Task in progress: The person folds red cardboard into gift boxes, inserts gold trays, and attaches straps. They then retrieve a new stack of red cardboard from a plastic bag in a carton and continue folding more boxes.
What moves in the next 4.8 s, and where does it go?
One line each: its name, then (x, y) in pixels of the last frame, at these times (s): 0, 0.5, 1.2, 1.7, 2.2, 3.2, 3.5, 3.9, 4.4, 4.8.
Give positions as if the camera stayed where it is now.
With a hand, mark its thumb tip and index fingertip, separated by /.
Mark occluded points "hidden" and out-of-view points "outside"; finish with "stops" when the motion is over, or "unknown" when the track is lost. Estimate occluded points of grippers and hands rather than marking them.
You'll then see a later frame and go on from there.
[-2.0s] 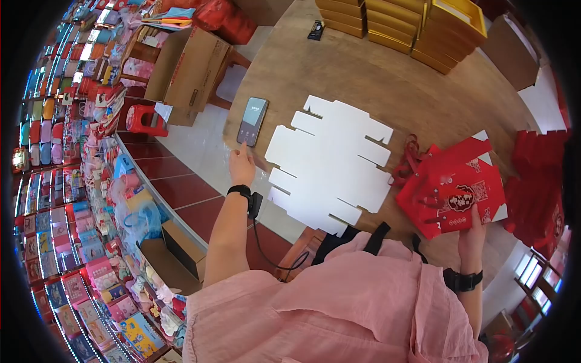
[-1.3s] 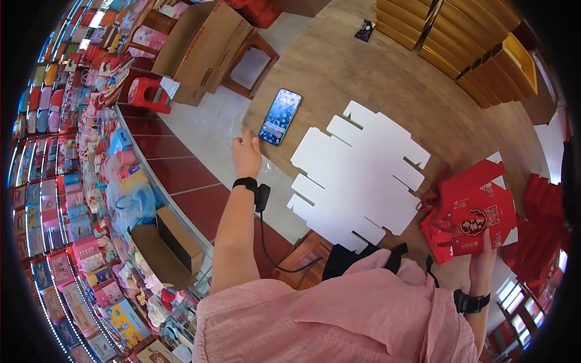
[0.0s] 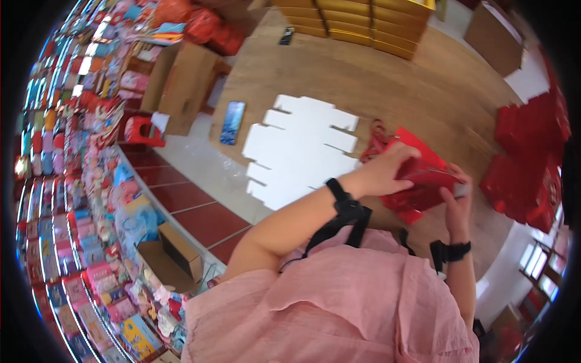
red gift box sleeve: (430, 178) (419, 191) (416, 195) (420, 181) (420, 183) (402, 112) (373, 90) (343, 111) (385, 102) (434, 133)
gold tray: outside outside outside outside outside outside outside outside (500, 135) (508, 179)
left hand: (407, 184)/(415, 158) (400, 188)/(403, 180) (403, 197)/(407, 167) (410, 180)/(405, 160) (407, 184)/(407, 163) (390, 148)/(357, 94) (364, 127)/(326, 84) (295, 120)/(306, 112) (328, 107)/(364, 120) (380, 122)/(401, 135)
right hand: (439, 189)/(452, 174) (436, 218)/(434, 197) (428, 205)/(444, 180) (431, 188)/(444, 169) (427, 192)/(444, 170) (439, 101)/(436, 79) (433, 29)/(423, 15) (431, 17)/(433, 11) (506, 196)/(513, 198) (508, 237)/(515, 236)

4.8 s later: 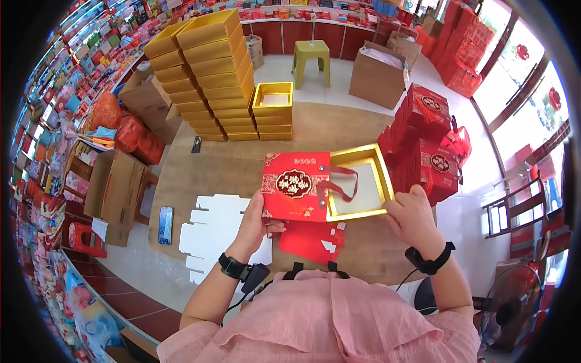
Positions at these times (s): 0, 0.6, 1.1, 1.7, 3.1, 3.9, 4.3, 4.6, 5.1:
red gift box sleeve: (296, 186) (294, 199) (304, 203) (298, 194) (333, 188) (324, 184) (417, 162) (448, 160) (443, 156)
gold tray: (356, 183) (353, 189) (348, 196) hidden hidden (336, 189) (423, 176) hidden hidden
left hand: (255, 193)/(276, 197) (257, 211)/(281, 218) (269, 216)/(273, 205) (266, 207)/(269, 192) (298, 204)/(290, 184) (276, 191)/(298, 189) (388, 159)/(391, 169) (432, 149)/(427, 157) (411, 157)/(401, 156)
right hand: (385, 217)/(390, 212) (384, 214)/(393, 211) (357, 207)/(358, 189) (380, 193)/(380, 198) (365, 202)/(378, 188) (397, 183)/(400, 163) (480, 209)/(484, 196) (471, 226)/(473, 221) (411, 225)/(410, 223)

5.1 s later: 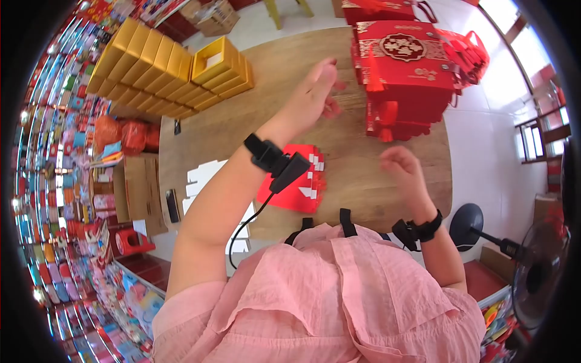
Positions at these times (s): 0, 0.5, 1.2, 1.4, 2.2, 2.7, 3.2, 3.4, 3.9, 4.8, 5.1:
red gift box sleeve: (298, 184) (298, 184) (283, 173) (274, 173) (247, 162) (251, 164) (257, 169) (270, 160) (278, 166) (278, 159) (279, 159)
left hand: (329, 70)/(335, 72) (277, 208)/(275, 173) (276, 208)/(268, 172) (271, 208)/(263, 172) (230, 186)/(221, 172) (233, 187)/(225, 173) (229, 174)/(229, 165) (232, 171)/(229, 157) (257, 182)/(242, 157) (261, 166)/(257, 145) (257, 166)/(251, 147)
right hand: (382, 162)/(381, 160) (302, 180)/(303, 173) (282, 180)/(284, 174) (276, 178)/(275, 177) (284, 207)/(279, 130) (277, 193)/(297, 104) (276, 169)/(274, 150) (288, 159)/(286, 149) (288, 173)/(290, 147) (285, 160)/(283, 142) (286, 151)/(293, 131)

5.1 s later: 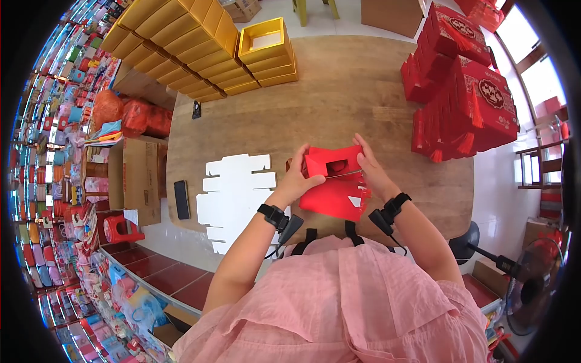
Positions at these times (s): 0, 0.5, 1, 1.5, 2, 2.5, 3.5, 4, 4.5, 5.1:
red gift box sleeve: (333, 163) (332, 157) (331, 158) (330, 160) (331, 160) (243, 138) (272, 136) (292, 147) (293, 152) (304, 152)
gold tray: (263, 40) (263, 40) (263, 40) (263, 40) (263, 40) (263, 40) (348, 130) (363, 128) (357, 131) (341, 140)
left hand: (321, 170)/(309, 147) (320, 157)/(308, 144) (321, 162)/(309, 144) (321, 169)/(308, 149) (321, 172)/(305, 152) (218, 160)/(223, 150) (236, 156)/(261, 162) (254, 165)/(280, 176) (256, 177)/(284, 186) (264, 178)/(284, 172)
right hand: (352, 158)/(356, 137) (342, 155)/(349, 136) (346, 160)/(349, 137) (345, 159)/(347, 137) (343, 162)/(349, 138) (278, 61)/(274, 43) (393, 165)/(397, 158) (398, 163)/(415, 157) (387, 174)/(401, 159) (372, 134)/(369, 120)

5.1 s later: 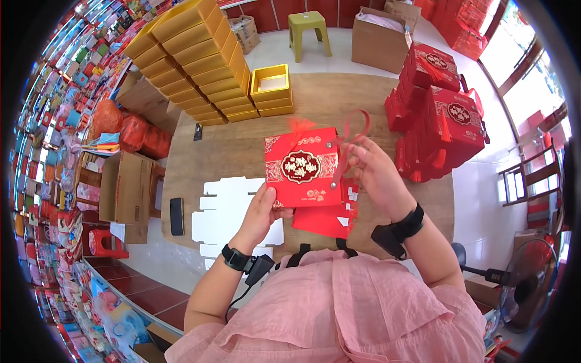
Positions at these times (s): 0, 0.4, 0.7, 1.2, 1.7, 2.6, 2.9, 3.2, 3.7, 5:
red gift box sleeve: (303, 168) (295, 163) (303, 159) (359, 113) (359, 124) stops
red gift box sleeve: (324, 219) (324, 219) (324, 219) (324, 219) (324, 219) (324, 219) (317, 203) (314, 203) (317, 186) (316, 198)
left hand: (270, 186)/(285, 184) (262, 180)/(278, 178) (271, 171)/(287, 173) (340, 119)/(344, 124) (320, 230)/(328, 195) (320, 231)/(323, 197) (318, 232)/(319, 199) (316, 234)/(316, 195) (307, 184)/(305, 173) (310, 196)/(302, 171)
right hand: (359, 151)/(356, 141) (382, 153)/(380, 134) (369, 163)/(366, 151) (380, 187)/(378, 181) (345, 205)/(345, 198) (338, 204)/(339, 197) (338, 204)/(337, 195) (329, 207)/(324, 193) (349, 182)/(339, 166) (335, 195)/(331, 180)

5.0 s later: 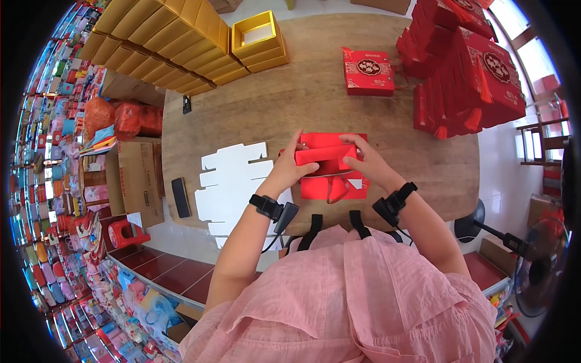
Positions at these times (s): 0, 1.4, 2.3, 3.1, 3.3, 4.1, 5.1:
red gift box sleeve: (326, 161) (320, 153) (235, 133) (299, 139) (294, 138) (311, 146) (308, 132)
gold tray: (255, 34) (255, 34) (312, 109) (371, 125) (363, 116) hidden hidden
left hand: (316, 164)/(304, 133) (309, 177)/(291, 148) (197, 156)/(218, 151) (256, 167)/(283, 168) (255, 170)/(279, 165) (269, 173)/(276, 152) (271, 166)/(266, 140)
right hand: (346, 160)/(340, 141) (330, 151)/(335, 124) (364, 125)/(364, 120) (409, 168)/(418, 156) (406, 154)/(408, 115) (389, 145)/(385, 150) (382, 156)/(391, 150)

